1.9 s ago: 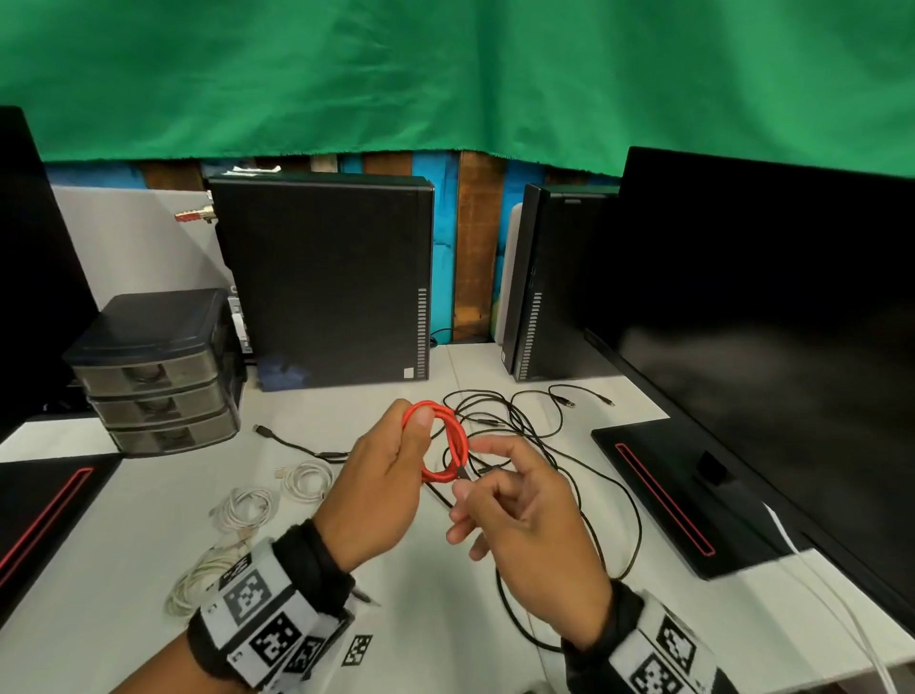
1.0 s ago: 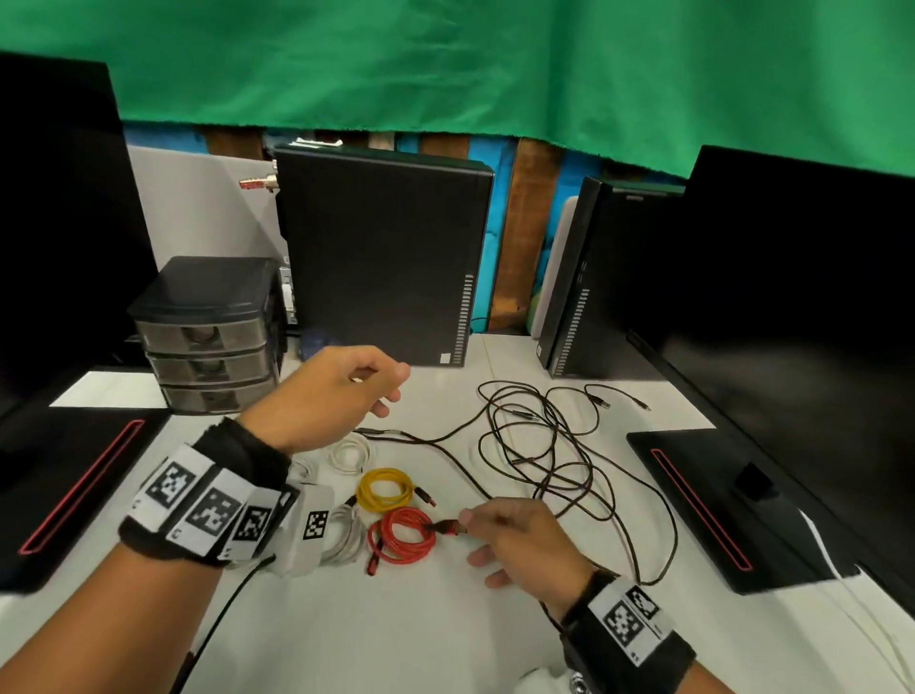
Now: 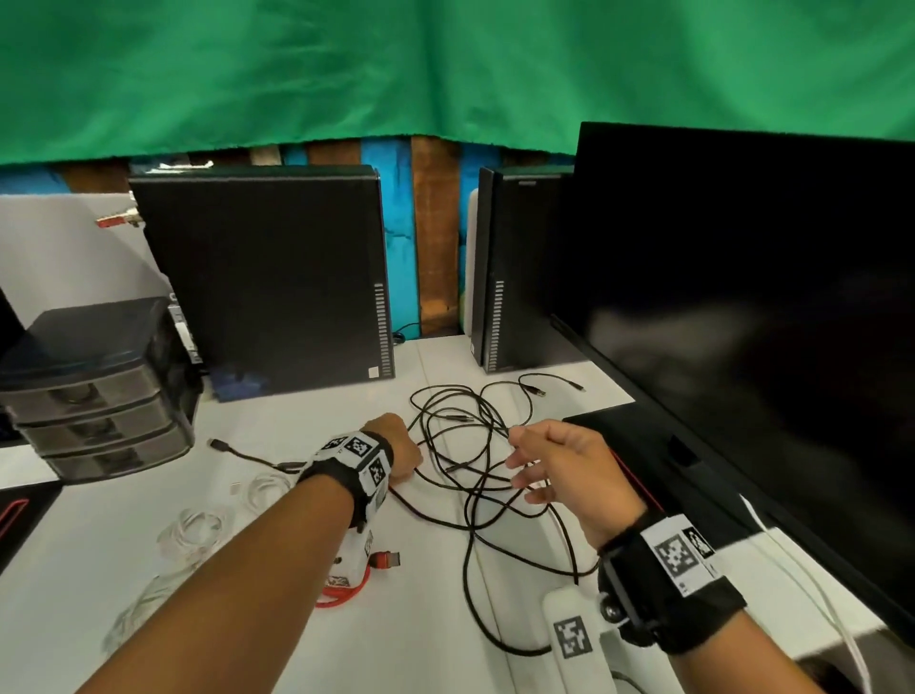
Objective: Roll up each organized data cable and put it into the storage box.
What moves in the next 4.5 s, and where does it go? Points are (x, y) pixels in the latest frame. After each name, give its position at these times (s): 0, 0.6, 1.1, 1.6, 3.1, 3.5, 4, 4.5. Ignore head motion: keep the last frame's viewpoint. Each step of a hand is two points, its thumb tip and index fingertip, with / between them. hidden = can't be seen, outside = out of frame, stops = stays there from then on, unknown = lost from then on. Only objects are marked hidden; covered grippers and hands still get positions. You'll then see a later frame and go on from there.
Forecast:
black data cable: (465, 436) (487, 303) (468, 299) (488, 296) (425, 417) (331, 478) (439, 460) (330, 488)
left hand: (423, 457)/(407, 466) (449, 234)/(455, 240) (338, 178)/(356, 186) (531, 335)/(554, 342) (400, 422)/(418, 486) (278, 352)/(328, 367) (420, 453)/(442, 518) (353, 389)/(387, 410)
right hand: (513, 428)/(509, 446) (528, 331)/(518, 351) (622, 439)/(623, 459) (557, 372)/(618, 325) (469, 421)/(449, 405) (369, 538)/(379, 564) (484, 408)/(469, 423) (348, 578)/(358, 618)

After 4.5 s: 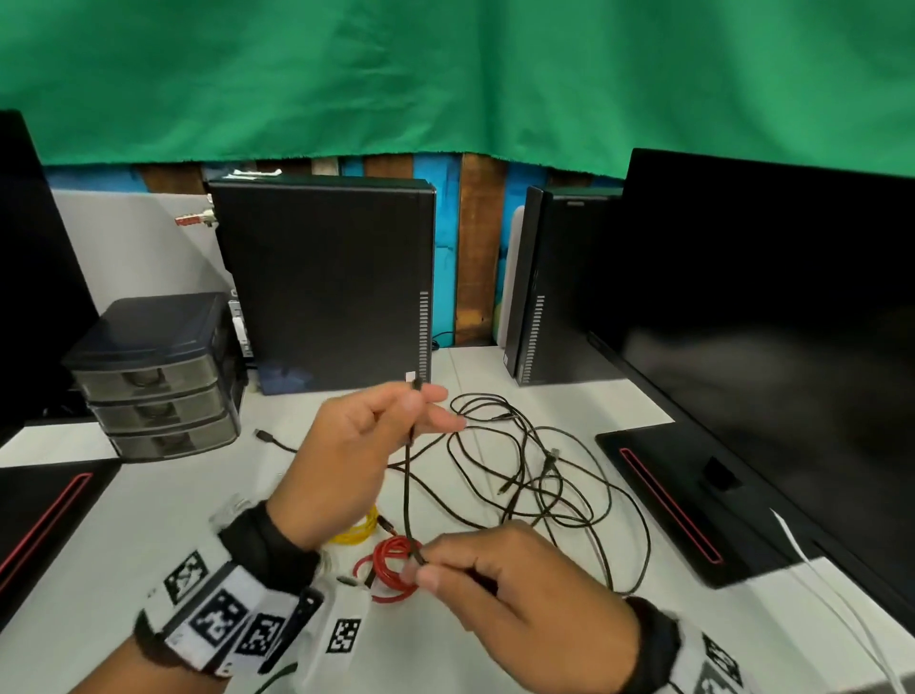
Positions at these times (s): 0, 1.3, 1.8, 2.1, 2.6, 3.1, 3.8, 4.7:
black data cable: (407, 479) (462, 429) (478, 446) (451, 405) (476, 453) (424, 387) (460, 472) (547, 422)
left hand: (423, 389)/(453, 412) (453, 424)/(505, 429) (465, 438)/(472, 498) (429, 377)/(487, 412) (472, 439)/(479, 499) (386, 352)/(425, 380) (439, 410)/(452, 492) (468, 451)/(502, 453)
right hand: (418, 566)/(426, 605) (482, 473)/(466, 500) (518, 457)/(497, 479) (491, 469)/(467, 485) (520, 455)/(503, 466) (462, 503)/(444, 508) (498, 459)/(483, 452) (569, 415)/(558, 423)

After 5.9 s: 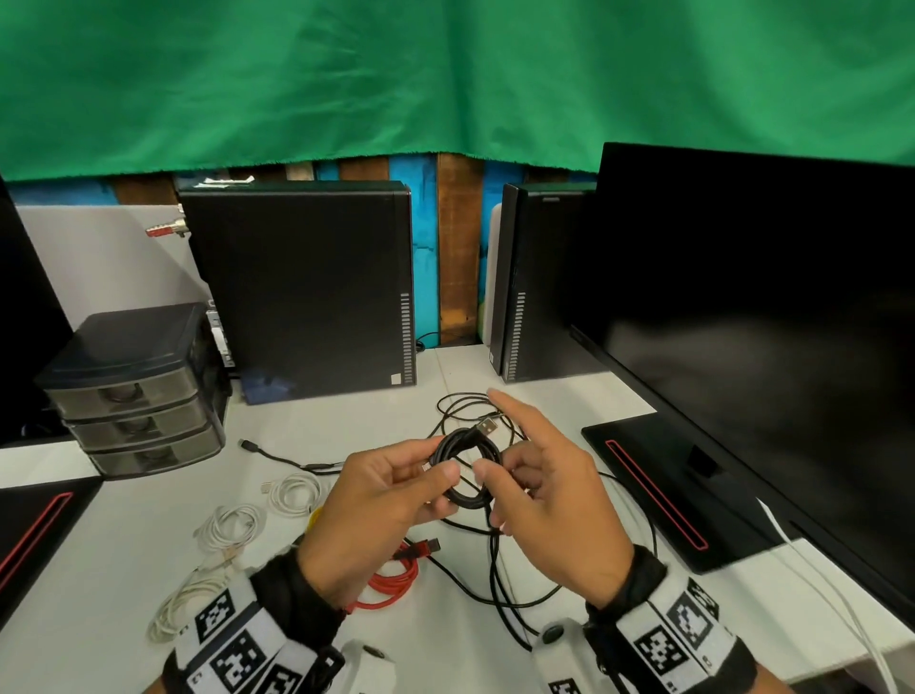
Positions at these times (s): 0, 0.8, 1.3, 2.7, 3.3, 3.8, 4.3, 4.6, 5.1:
black data cable: (466, 467) (458, 472) (458, 499) (438, 521) (436, 500) (463, 526) (493, 519) (497, 488) (483, 467)
left hand: (455, 469)/(464, 440) (448, 471)/(461, 443) (446, 484)/(452, 455) (440, 437)/(454, 503) (413, 431)/(422, 454) (424, 458)/(439, 497) (479, 462)/(514, 469) (467, 447)/(503, 421) (462, 452)/(495, 426)
right hand: (477, 458)/(480, 400) (483, 458)/(494, 459) (477, 468)/(483, 463) (447, 493)/(441, 495) (461, 469)/(462, 472) (490, 457)/(480, 479) (502, 432)/(502, 447) (499, 429)/(505, 414) (497, 462)/(488, 418)

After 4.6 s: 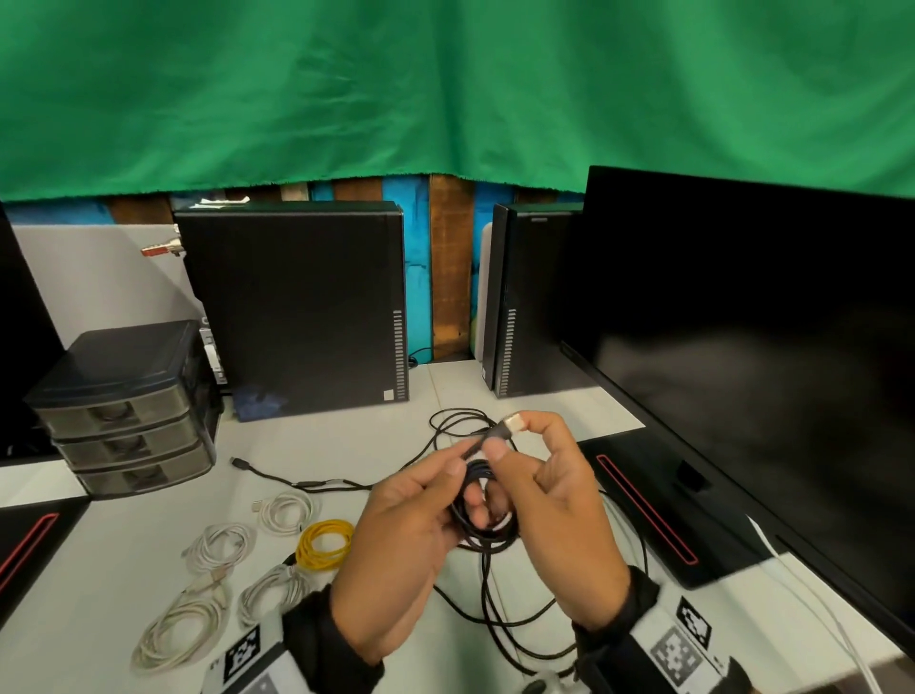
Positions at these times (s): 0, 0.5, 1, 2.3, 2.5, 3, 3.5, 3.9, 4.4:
black data cable: (486, 505) (472, 484) (454, 492) (473, 519) (456, 498) (453, 514) (431, 477) (458, 495) (457, 513)
left hand: (455, 464)/(491, 438) (452, 470)/(484, 443) (461, 487)/(465, 469) (469, 527)/(486, 520) (469, 504)/(475, 495) (452, 476)/(460, 522) (421, 459)/(435, 441) (448, 483)/(466, 453) (438, 489)/(459, 471)
right hand: (488, 446)/(493, 432) (487, 479)/(477, 436) (477, 478)/(456, 465) (492, 504)/(466, 493) (476, 489)/(465, 448) (461, 501)/(472, 492) (480, 478)/(493, 494) (463, 486)/(467, 466) (461, 523)/(452, 479)

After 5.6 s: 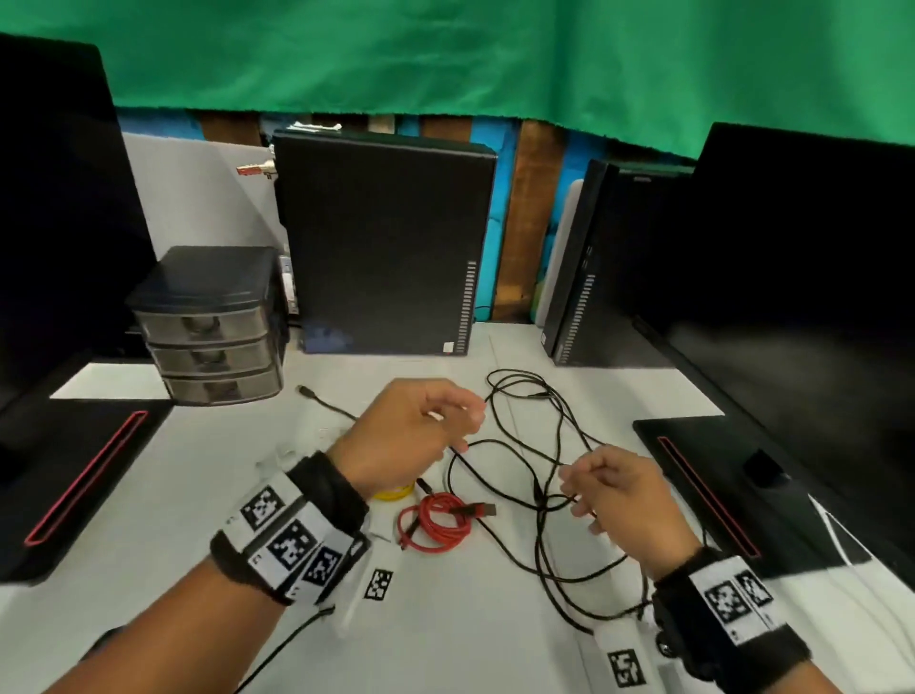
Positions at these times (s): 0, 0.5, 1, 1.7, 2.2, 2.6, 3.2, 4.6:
thin black data cable: (532, 458) (532, 458) (555, 443) (582, 355) (500, 408) (477, 457) (477, 450) (537, 453)
left hand: (478, 413)/(488, 411) (534, 485)/(555, 483) (565, 409)/(575, 406) (593, 312)/(588, 289) (500, 344)/(535, 392) (482, 394)/(508, 418) (470, 373)/(499, 388) (544, 441)/(573, 470)
right hand: (565, 474)/(571, 482) (618, 442)/(622, 459) (617, 444)/(617, 457) (654, 386)/(635, 393) (550, 457)/(523, 443) (538, 468)/(523, 485) (542, 486)/(526, 497) (603, 429)/(589, 441)

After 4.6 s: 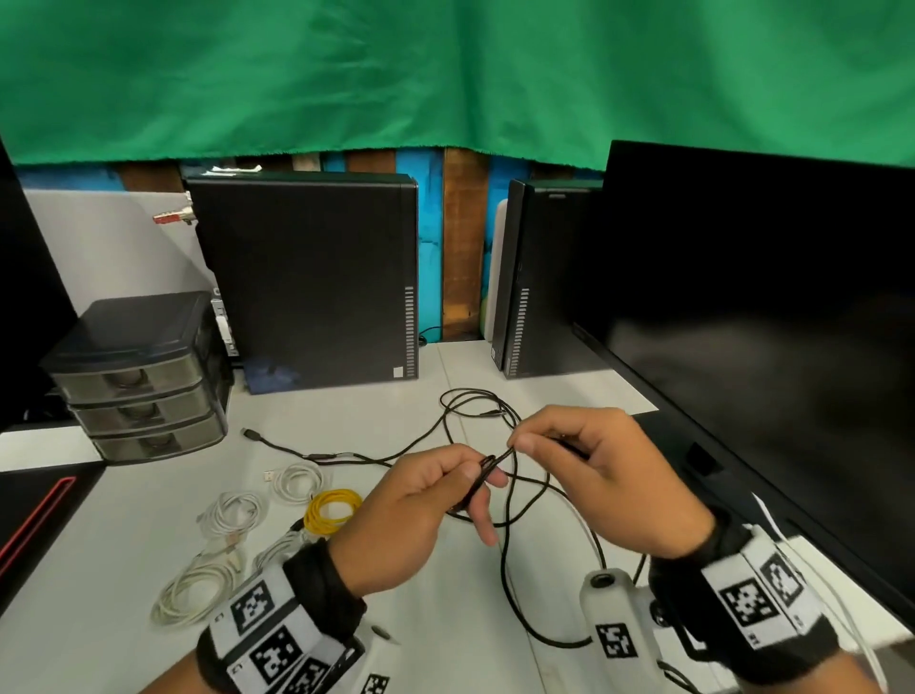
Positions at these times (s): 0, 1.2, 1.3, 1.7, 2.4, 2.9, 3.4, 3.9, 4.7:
thin black data cable: (486, 469) (423, 437) (443, 447) (478, 483) (453, 440) (439, 422) (491, 471) (439, 416) (497, 473)
left hand: (470, 460)/(501, 485) (407, 402)/(449, 407) (434, 420)/(474, 431) (468, 451)/(507, 490) (444, 427)/(468, 460) (427, 394)/(472, 425) (475, 454)/(495, 513) (430, 405)/(476, 425) (483, 465)/(513, 505)
right hand: (520, 442)/(508, 455) (457, 519)/(444, 533) (465, 514)/(453, 534) (517, 437)/(505, 447) (491, 500)/(484, 532) (461, 492)/(456, 528) (535, 419)/(520, 446) (447, 520)/(453, 547) (533, 444)/(527, 469)

